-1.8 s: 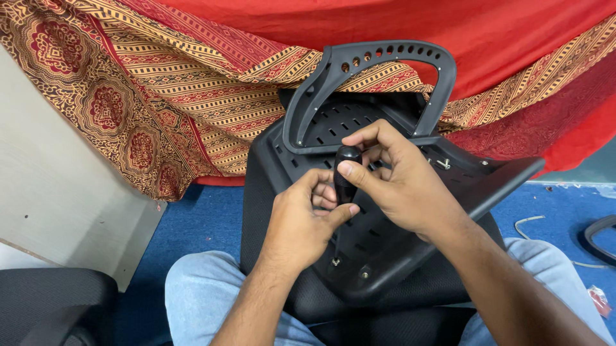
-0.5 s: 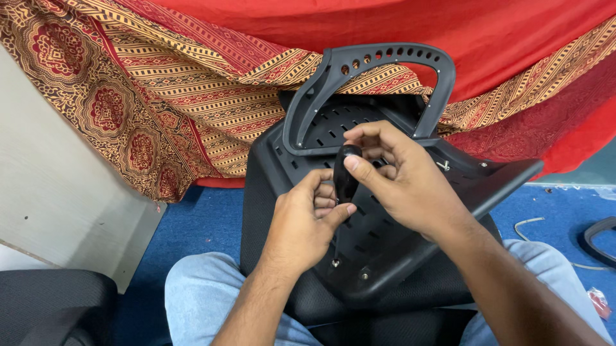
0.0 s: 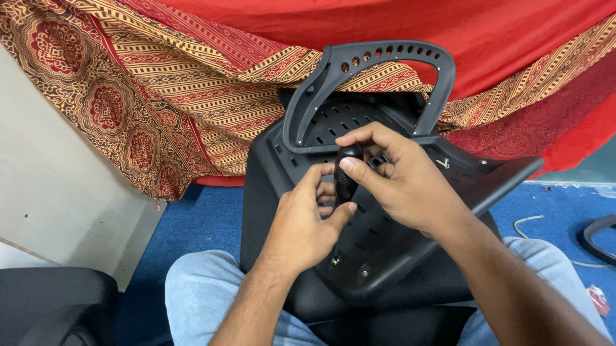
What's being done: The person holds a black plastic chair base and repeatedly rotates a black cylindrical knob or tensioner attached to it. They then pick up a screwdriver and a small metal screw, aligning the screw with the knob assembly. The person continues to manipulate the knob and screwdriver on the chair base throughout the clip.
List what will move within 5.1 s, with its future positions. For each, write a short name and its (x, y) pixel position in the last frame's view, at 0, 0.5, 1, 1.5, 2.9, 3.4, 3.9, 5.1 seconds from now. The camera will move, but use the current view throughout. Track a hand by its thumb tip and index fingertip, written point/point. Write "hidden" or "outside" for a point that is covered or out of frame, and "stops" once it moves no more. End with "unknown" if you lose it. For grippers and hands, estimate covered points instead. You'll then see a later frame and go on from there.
left hand: (356, 206)/(339, 167) (360, 208)/(338, 182) (349, 204)/(341, 174) (364, 209)/(337, 182) (352, 206)/(339, 178) (357, 208)/(339, 177) (357, 208)/(340, 185) (357, 209)/(347, 188)
right hand: (344, 166)/(338, 148) (338, 171)/(342, 150) (350, 164)/(343, 146) (340, 173)/(347, 152) (351, 159)/(342, 132) (346, 170)/(340, 146) stops

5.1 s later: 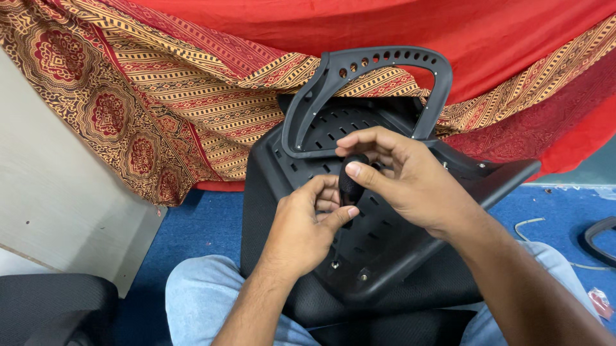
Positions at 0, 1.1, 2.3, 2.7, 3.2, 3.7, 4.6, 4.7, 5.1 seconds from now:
black-handled screwdriver: (350, 195) (345, 192) (347, 193) (345, 194) (341, 191) stops
left hand: (356, 212)/(346, 191) (355, 207)/(342, 186) (355, 206)/(350, 184) (365, 211)/(337, 185) (350, 203)/(340, 181) (362, 210)/(334, 180) (361, 209)/(336, 178) (357, 207)/(336, 183) (350, 205)/(339, 183)
right hand: (349, 172)/(339, 150) (352, 167)/(340, 143) (352, 165)/(340, 153) (342, 170)/(337, 155) (348, 169)/(335, 148) (341, 177)/(340, 155) (340, 175)/(335, 149) (339, 180)/(336, 152) (346, 168)/(337, 138)

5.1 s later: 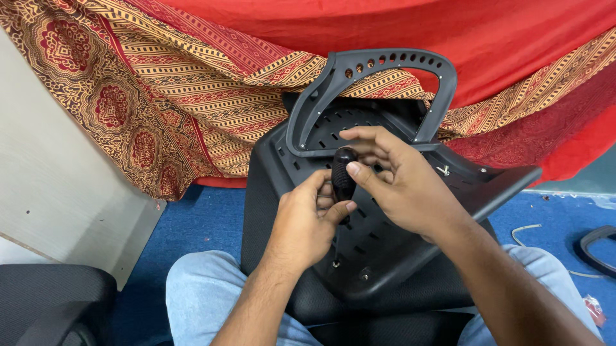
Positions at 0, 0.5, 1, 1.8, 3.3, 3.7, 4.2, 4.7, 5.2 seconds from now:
left hand: (353, 206)/(342, 183) (363, 207)/(340, 181) (351, 202)/(342, 183) (360, 209)/(338, 188) (355, 209)/(346, 182) (368, 213)/(340, 189) (355, 209)/(343, 184) (369, 211)/(345, 179) (352, 209)/(341, 191)
right hand: (351, 168)/(342, 139) (344, 173)/(341, 151) (346, 169)/(341, 141) (336, 174)/(352, 153) (348, 174)/(342, 149) (337, 177)/(348, 153) (349, 171)/(343, 143) (340, 174)/(343, 151) (349, 167)/(348, 146)

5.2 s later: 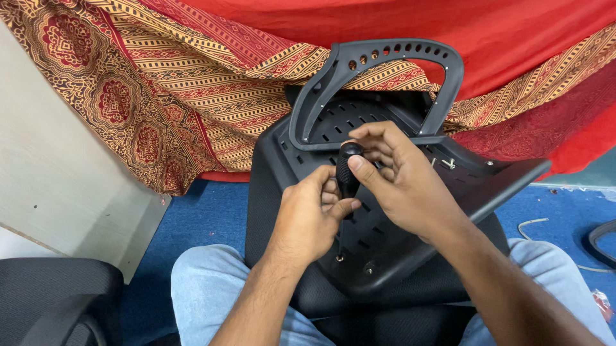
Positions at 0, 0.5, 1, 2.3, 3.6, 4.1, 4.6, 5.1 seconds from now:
left hand: (355, 205)/(344, 186) (350, 202)/(351, 169) (365, 208)/(345, 187) (361, 211)/(346, 183) (367, 210)/(345, 195) (358, 211)/(348, 201) (358, 209)/(353, 181) (354, 208)/(352, 200)
right hand: (352, 162)/(350, 140) (349, 168)/(363, 146) (345, 168)/(357, 148) (351, 171)/(342, 147) (355, 162)/(346, 138) (350, 173)/(350, 150) (357, 171)/(350, 147) (352, 176)/(359, 155)

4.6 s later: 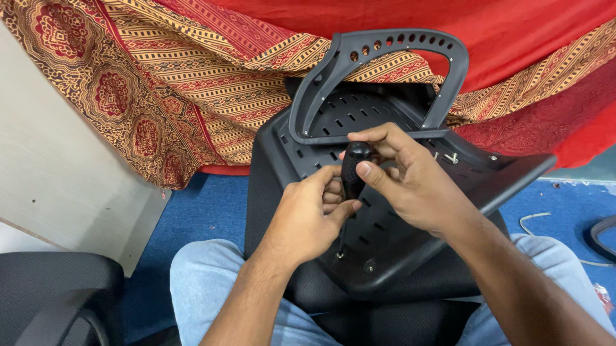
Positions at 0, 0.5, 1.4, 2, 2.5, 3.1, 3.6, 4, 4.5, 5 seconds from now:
left hand: (359, 206)/(353, 177) (355, 205)/(352, 196) (368, 212)/(345, 196) (356, 209)/(354, 198) (351, 210)/(354, 198) (365, 216)/(349, 188) (364, 215)/(343, 201) (357, 211)/(354, 188) (364, 217)/(335, 206) (351, 214)/(344, 203)
right hand: (358, 167)/(351, 142) (353, 172)/(359, 150) (352, 175)/(345, 151) (341, 177)/(355, 154) (338, 177)/(374, 158) (359, 169)/(352, 145) (343, 179)/(358, 153) (357, 173)/(343, 147) (349, 180)/(344, 153) (334, 177)/(364, 154)

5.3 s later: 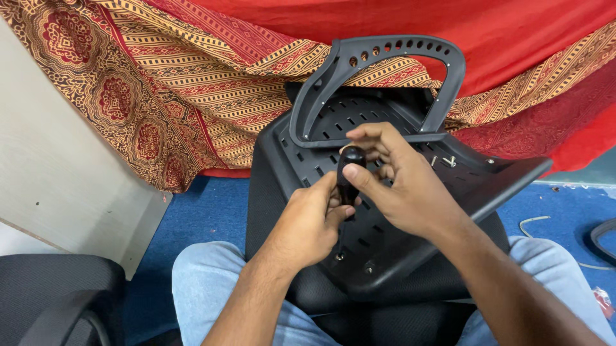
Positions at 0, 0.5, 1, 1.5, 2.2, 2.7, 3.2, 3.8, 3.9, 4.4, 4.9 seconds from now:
black-handled screwdriver: (347, 189) (349, 190) (348, 189) (353, 190) (349, 190) (355, 191) (350, 185) (389, 165) (393, 165) (399, 198) (400, 218)
small silver screw: (339, 258) (339, 257) (339, 257) (339, 258) (339, 256) (338, 258) (336, 255) (334, 279) (333, 283) (331, 304) hidden
left hand: (345, 212)/(346, 193) (362, 209)/(342, 200) (352, 209)/(344, 194) (343, 207)/(353, 173) (358, 210)/(348, 185) (342, 206)/(352, 181) (359, 209)/(352, 184) (387, 206)/(382, 184) (395, 201)/(389, 182) (397, 216)/(382, 203) (404, 229)/(383, 221)
right hand: (347, 168)/(349, 137) (342, 174)/(352, 150) (349, 173)/(346, 147) (342, 173)/(372, 150) (352, 174)/(338, 147) (344, 177)/(356, 153) (346, 181)/(352, 127) (397, 123)/(394, 120) (401, 118)/(396, 126) (420, 166)/(413, 179) (433, 203)/(421, 190)

